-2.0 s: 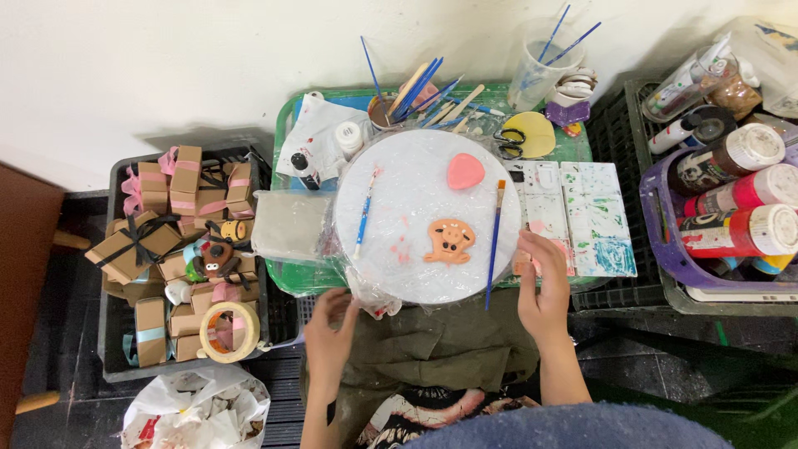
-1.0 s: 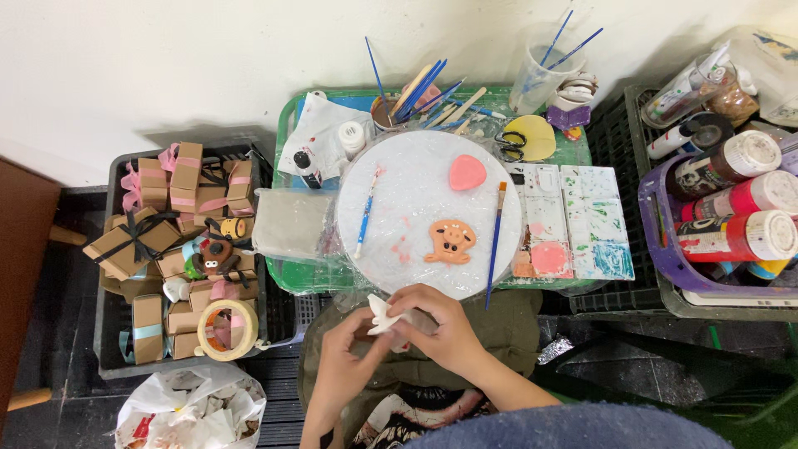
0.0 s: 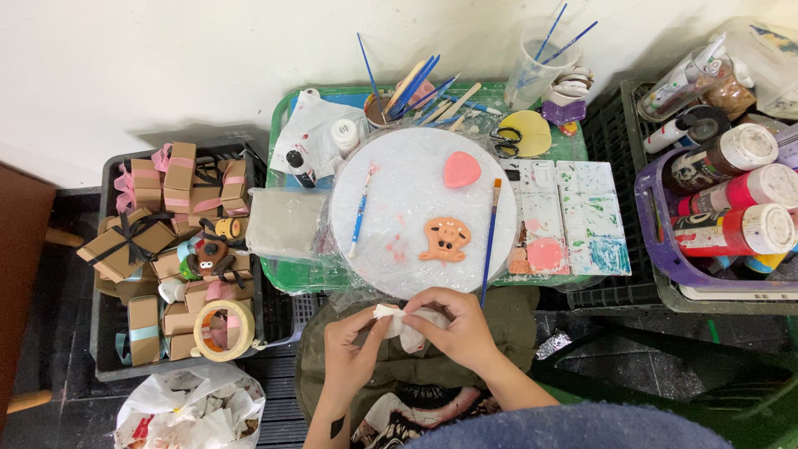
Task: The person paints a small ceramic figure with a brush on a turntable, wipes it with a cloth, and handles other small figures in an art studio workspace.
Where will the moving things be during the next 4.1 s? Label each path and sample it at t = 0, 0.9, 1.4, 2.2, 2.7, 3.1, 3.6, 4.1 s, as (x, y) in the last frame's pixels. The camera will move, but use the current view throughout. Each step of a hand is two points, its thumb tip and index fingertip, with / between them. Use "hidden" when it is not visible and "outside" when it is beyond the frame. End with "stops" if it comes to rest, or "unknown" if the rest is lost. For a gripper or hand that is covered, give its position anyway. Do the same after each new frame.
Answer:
white wiping cloth: (408, 324) (415, 314) (409, 318) (408, 320) (408, 318) (418, 310) (426, 304) (413, 313)
left hand: (385, 319)/(390, 306) (397, 321)/(397, 311) (417, 342)/(397, 333) (419, 352)/(403, 336) (416, 349)/(403, 333) (411, 332)/(406, 327) (408, 324)/(408, 315) (418, 339)/(397, 328)
right hand: (407, 321)/(410, 311) (421, 311)/(418, 306) (418, 342)/(412, 330) (421, 349)/(419, 343) (422, 346)/(417, 338) (422, 340)/(419, 326) (419, 328)/(424, 314) (423, 340)/(417, 328)

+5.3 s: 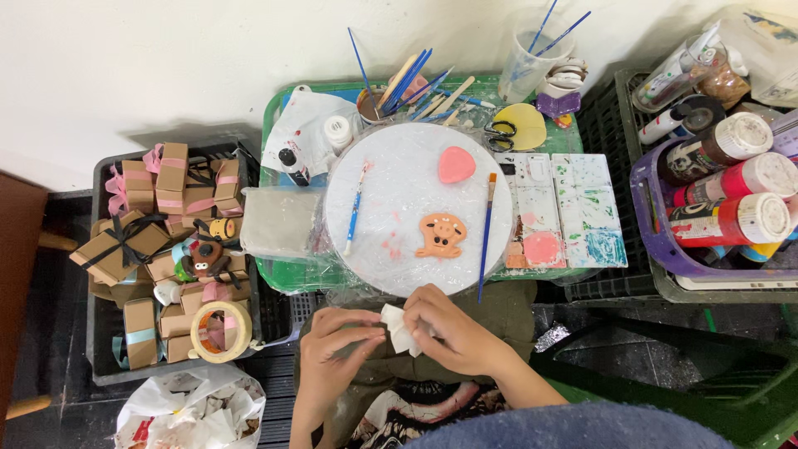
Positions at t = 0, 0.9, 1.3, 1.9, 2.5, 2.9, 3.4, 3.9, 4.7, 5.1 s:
white wiping cloth: (399, 328) (575, 171) (470, 88) (472, 80) (472, 80) (472, 80) (472, 80) (472, 80) (455, 84) (436, 124)
pink ceramic figure: (455, 165) (455, 165) (455, 165) (453, 169) (465, 162) (469, 168) (450, 182) stops
left hand: (379, 341)/(378, 330) (377, 297)/(374, 294) (388, 262)/(388, 255) (383, 259)/(379, 245) (386, 262)/(382, 248) (389, 263)/(385, 248) (394, 264)/(389, 246) (367, 264)/(360, 243) (341, 262)/(333, 245) (380, 251)/(368, 229)
right hand: (415, 337)/(414, 333) (607, 151)/(593, 158) (476, 81)/(476, 76) (453, 193)/(436, 151) (473, 186)/(466, 130) (477, 187)/(471, 129) (455, 203)/(434, 153) (487, 200)/(495, 148) (469, 104)/(471, 101) (472, 155)/(470, 153)

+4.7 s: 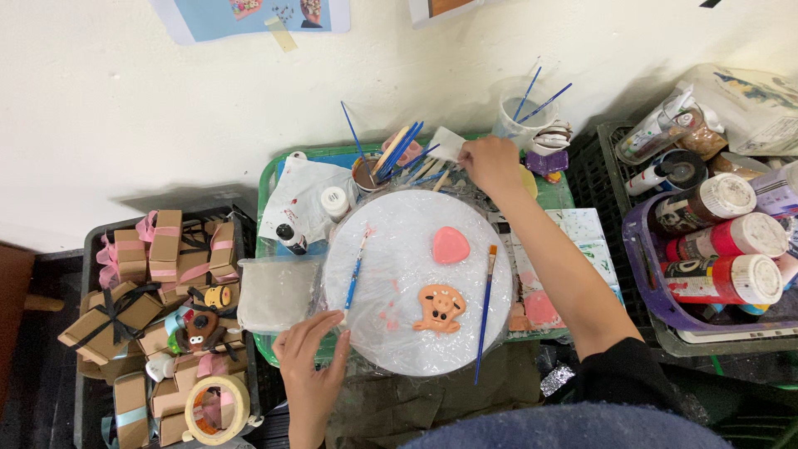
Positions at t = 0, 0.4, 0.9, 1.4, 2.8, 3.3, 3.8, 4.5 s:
white wiping cloth: (448, 145) (437, 206) (374, 330) (376, 349) (474, 342) (581, 296) (570, 297) (556, 300)
left hand: (346, 335)/(337, 318) (385, 323)/(373, 303) (385, 328)/(379, 313) (380, 345)/(363, 338) (455, 352)/(461, 331) (463, 281)/(451, 211) (460, 268)/(474, 195) (443, 268)/(472, 200)
right hand: (462, 160)/(463, 158) (472, 227)/(471, 227) (415, 344)/(408, 308) (398, 347)/(395, 338) (475, 335)/(476, 330) (591, 294)/(605, 284) (574, 298)/(587, 288) (556, 300)/(567, 289)

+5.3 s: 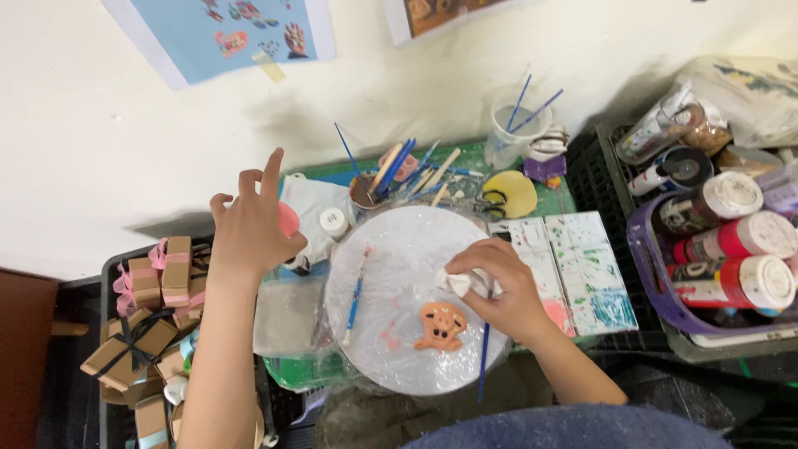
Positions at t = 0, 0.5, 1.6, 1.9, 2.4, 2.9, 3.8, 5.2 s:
white wiping cloth: (461, 282) (447, 279) (454, 287) (467, 292) (452, 308) (429, 315) (431, 318) (432, 336)
pink ceramic figure: (287, 221) (304, 197) (296, 197) stops
left hand: (296, 240)/(276, 152) (307, 218)/(296, 147) (312, 223)/(293, 164) (305, 242)/(259, 247) (358, 297)/(309, 318) (407, 312)/(388, 313) (411, 321)/(408, 311) (424, 344)/(420, 347)
right hand: (465, 288)/(457, 271) (452, 285)/(441, 268) (460, 295)/(446, 276) (476, 299)/(459, 281) (456, 310)/(456, 296) (438, 314)/(430, 296) (447, 316)/(441, 300) (440, 329)/(441, 327)

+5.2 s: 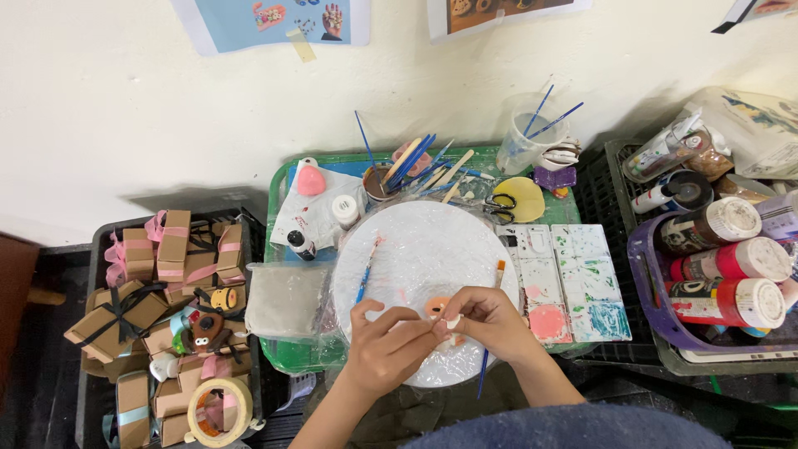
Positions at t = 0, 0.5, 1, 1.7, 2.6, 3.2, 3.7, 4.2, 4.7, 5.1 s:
white wiping cloth: (445, 327) (431, 322) (403, 322) (338, 334) (320, 335) (320, 335) (324, 326) (356, 299) (385, 282) (379, 265)
pink ceramic figure: (311, 181) (311, 181) (311, 181) (311, 181) (326, 181) (334, 181) (320, 158) (353, 196) (365, 216) (350, 214)
left hand: (440, 333)/(437, 336) (400, 331)/(400, 318) (410, 339)/(385, 323) (338, 333)/(322, 316) (322, 337)/(305, 320) (323, 338)/(304, 320) (326, 325)/(309, 309) (360, 310)/(338, 271) (383, 292)/(369, 250) (375, 276)/(364, 237)
right hand: (450, 321)/(451, 320) (445, 311)/(442, 298) (410, 330)/(409, 318) (330, 190)/(320, 169) (322, 188)/(308, 151) (314, 181)/(328, 142) (320, 139)/(312, 135) (359, 182)/(332, 169) (374, 205)/(335, 191) (351, 199)/(334, 189)

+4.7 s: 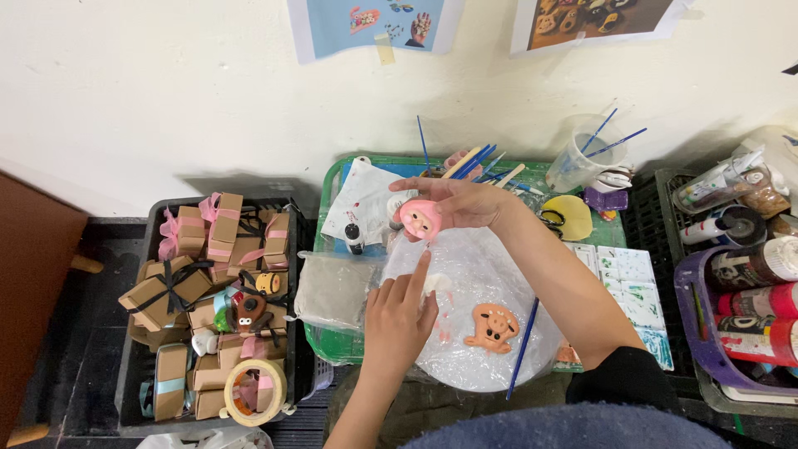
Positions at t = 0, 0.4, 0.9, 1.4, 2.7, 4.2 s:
white wiping cloth: (436, 287) (430, 269) (422, 285) (425, 320) (429, 302) (429, 302)
pink ceramic figure: (420, 220) (402, 216) (406, 214) (489, 188) (611, 260) (598, 262)
dark blue flat paintbrush: (524, 342) (524, 342) (524, 342) (524, 342) (545, 308) (530, 305)
left hand: (430, 296)/(423, 253) (422, 279)/(418, 239) (409, 290)/(411, 267) (424, 328)/(413, 328) (535, 323)/(525, 317) (525, 310)/(521, 302)
right hand: (435, 210)/(391, 191) (407, 201)/(386, 189) (414, 200)/(390, 188) (509, 172)/(474, 154) (633, 256)/(603, 234) (617, 261)/(598, 240)

